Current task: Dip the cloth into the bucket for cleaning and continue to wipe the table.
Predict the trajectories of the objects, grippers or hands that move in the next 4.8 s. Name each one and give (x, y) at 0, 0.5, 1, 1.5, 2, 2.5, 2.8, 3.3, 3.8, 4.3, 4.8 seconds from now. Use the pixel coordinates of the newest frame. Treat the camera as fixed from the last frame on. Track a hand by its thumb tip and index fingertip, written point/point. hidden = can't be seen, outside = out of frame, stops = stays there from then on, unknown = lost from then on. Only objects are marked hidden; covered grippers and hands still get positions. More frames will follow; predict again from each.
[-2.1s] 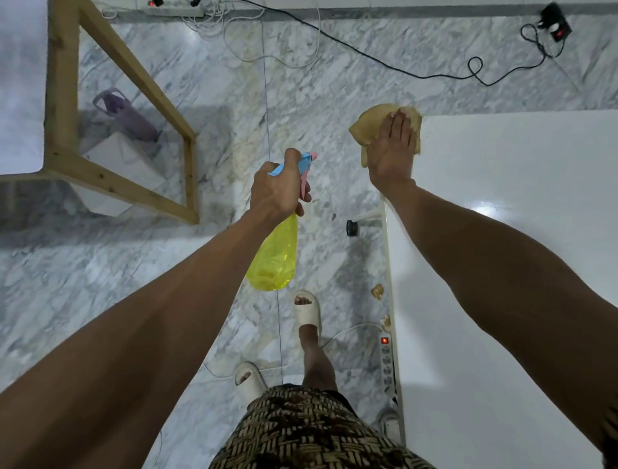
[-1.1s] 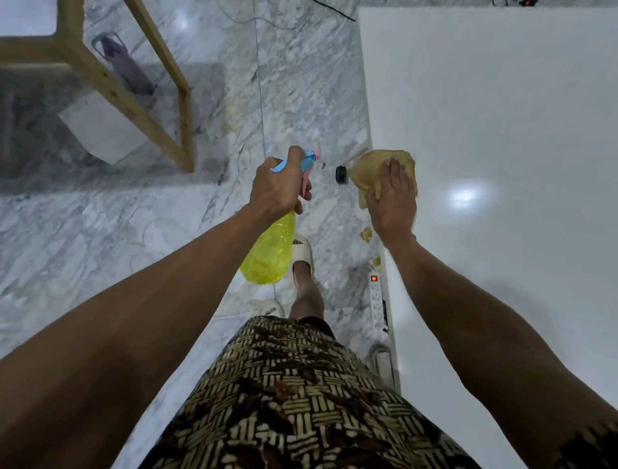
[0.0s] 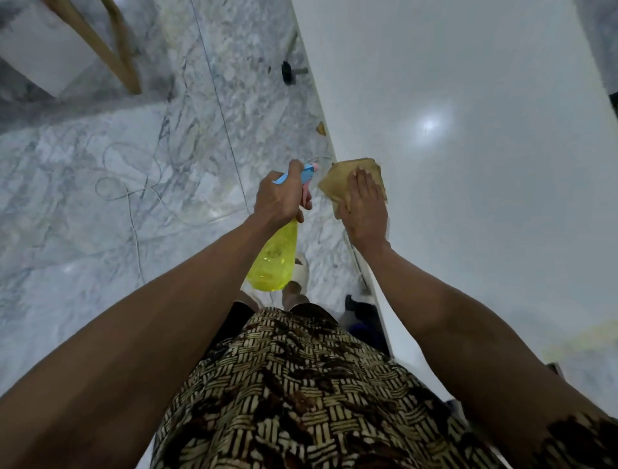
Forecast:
yellow spray bottle: (277, 240) (296, 375) (323, 445) outside outside outside (541, 370) (587, 287) outside (614, 264) (580, 261)
tan cleaning cloth: (352, 182) (379, 280) (403, 366) (424, 426) outside outside outside outside outside outside outside
left hand: (298, 164)/(314, 192) (319, 306)/(327, 342) (350, 388)/(356, 404) outside outside outside outside outside outside outside outside
right hand: (344, 200)/(356, 179) (371, 297)/(387, 273) (398, 387)/(412, 360) (444, 444)/(444, 417) outside outside outside outside outside outside outside

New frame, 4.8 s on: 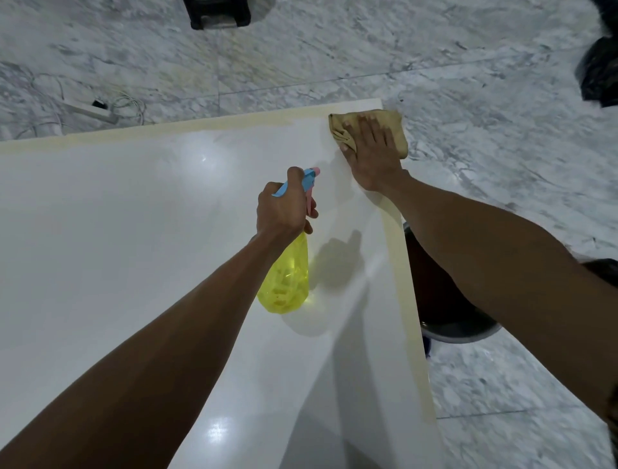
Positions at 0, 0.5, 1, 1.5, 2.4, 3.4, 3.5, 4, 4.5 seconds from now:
yellow spray bottle: (288, 253) (291, 362) outside outside (508, 328) (367, 209) (377, 216) (431, 253) (452, 427)
tan cleaning cloth: (368, 132) (388, 246) (423, 462) outside (548, 238) (377, 117) (373, 117) (378, 168) (396, 283)
left hand: (293, 171)/(312, 190) (299, 273)/(320, 300) outside outside (528, 221)/(512, 233) (379, 119)/(369, 134) (385, 130)/(376, 143) (455, 154)/(427, 158) (456, 334)/(469, 325)
right hand: (347, 147)/(353, 124) (367, 261)/(372, 232) outside/(403, 435) outside/(495, 461) (578, 195)/(530, 217) (371, 120)/(380, 95) (372, 128)/(372, 109) (364, 190)/(374, 161) (376, 313)/(387, 274)

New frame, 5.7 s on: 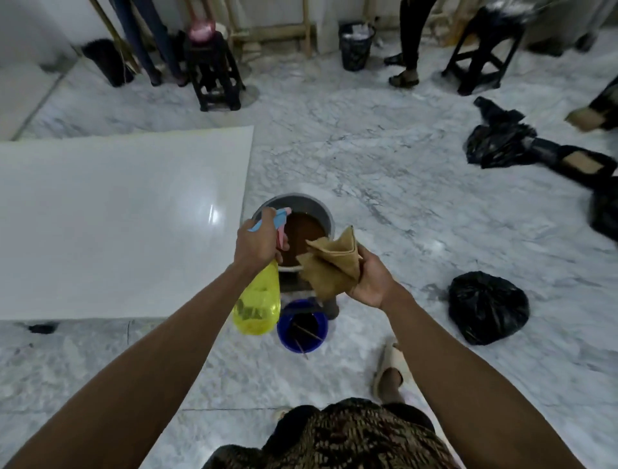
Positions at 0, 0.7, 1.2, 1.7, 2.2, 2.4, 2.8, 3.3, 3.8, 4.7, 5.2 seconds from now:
yellow spray bottle: (261, 280) (395, 173) (356, 101) (287, 60) (218, 51) (183, 61) (127, 64) (36, 67) outside outside outside
tan cleaning cloth: (331, 263) (439, 168) (384, 96) (295, 44) (201, 43) (169, 47) (111, 46) (8, 58) outside outside outside
left hand: (270, 213)/(288, 229) (402, 120)/(413, 140) (353, 66)/(366, 78) (267, 33)/(283, 38) (180, 28)/(197, 38) (144, 40)/(162, 48) (86, 47)/(109, 51) outside/(5, 56) outside outside outside
right hand: (351, 241)/(327, 250) (455, 147)/(434, 158) (392, 80)/(378, 90) (292, 31)/(285, 38) (193, 29)/(191, 44) (160, 33)/(159, 47) (101, 35)/(100, 47) outside outside outside outside

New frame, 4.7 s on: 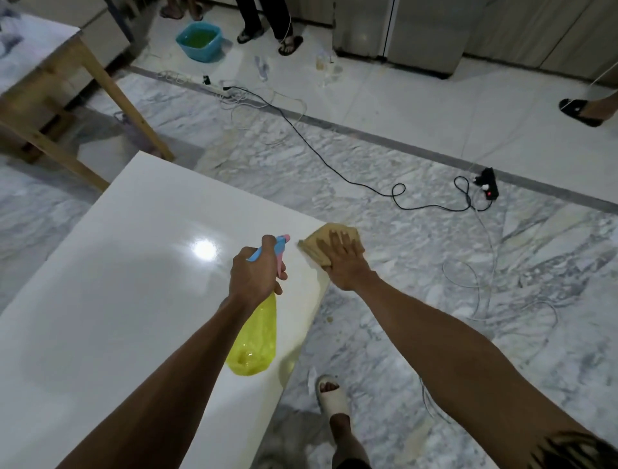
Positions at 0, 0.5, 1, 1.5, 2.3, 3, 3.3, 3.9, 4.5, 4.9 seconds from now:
yellow spray bottle: (257, 317) (224, 349) (207, 386) outside outside outside outside hidden hidden hidden
tan cleaning cloth: (329, 244) (325, 245) (303, 294) (252, 416) outside outside outside outside outside outside
left hand: (267, 240)/(290, 243) (234, 272)/(257, 280) (223, 301)/(245, 313) outside outside outside outside unknown
right hand: (324, 262)/(325, 236) (306, 263)/(312, 245) (281, 312)/(290, 285) (221, 434)/(238, 398) outside outside outside outside unknown

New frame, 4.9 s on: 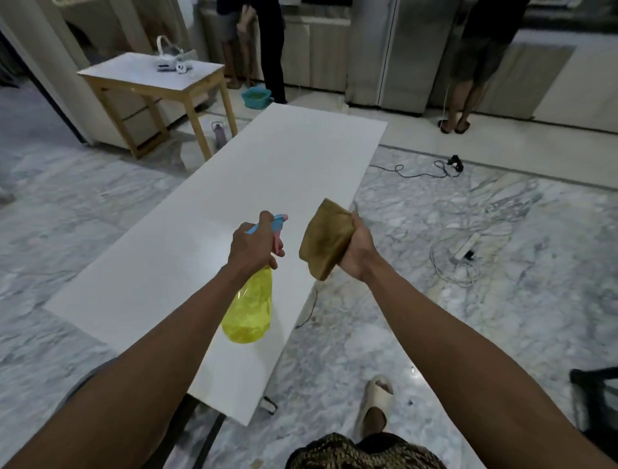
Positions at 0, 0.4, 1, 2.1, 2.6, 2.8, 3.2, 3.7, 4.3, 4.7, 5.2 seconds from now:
yellow spray bottle: (252, 289) (354, 202) (372, 157) (377, 117) (367, 121) (368, 122) (368, 125) (359, 139) (330, 179) (327, 200) (303, 244)
tan cleaning cloth: (325, 238) (395, 174) (403, 144) (403, 109) (380, 126) (379, 126) (376, 133) (368, 149) (355, 176) (346, 195) (330, 227)
left hand: (264, 216)/(285, 230) (357, 147)/(372, 155) (389, 118)/(392, 134) (378, 99)/(388, 101) (367, 104)/(375, 108) (368, 106)/(376, 110) (371, 105)/(375, 114) (362, 116)/(367, 126) (338, 149)/(339, 160) (330, 165)/(333, 174) (300, 204)/(308, 212)
right hand: (356, 212)/(323, 219) (427, 150)/(391, 159) (436, 128)/(402, 137) (401, 105)/(397, 115) (376, 124)/(379, 120) (376, 124)/(379, 122) (371, 132)/(374, 129) (362, 148)/(367, 144) (348, 175)/(352, 171) (338, 194)/(342, 189) (322, 227)/(327, 220)

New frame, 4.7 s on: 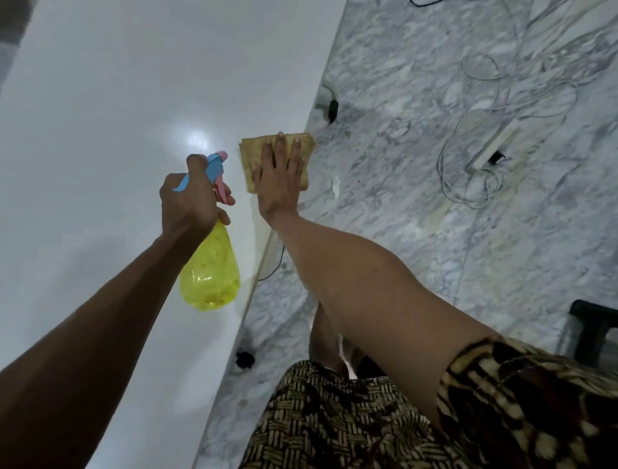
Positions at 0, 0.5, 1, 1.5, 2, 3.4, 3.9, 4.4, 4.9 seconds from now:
yellow spray bottle: (210, 245) (167, 370) outside outside outside outside outside outside outside
tan cleaning cloth: (276, 161) (249, 247) (209, 362) (180, 441) outside outside outside outside outside
left hand: (195, 158)/(221, 156) (138, 292)/(173, 283) (87, 428)/(122, 431) outside outside outside outside outside outside
right hand: (259, 165)/(270, 145) (232, 254)/(243, 230) (191, 372)/(208, 344) (163, 455)/(179, 424) outside outside outside outside outside

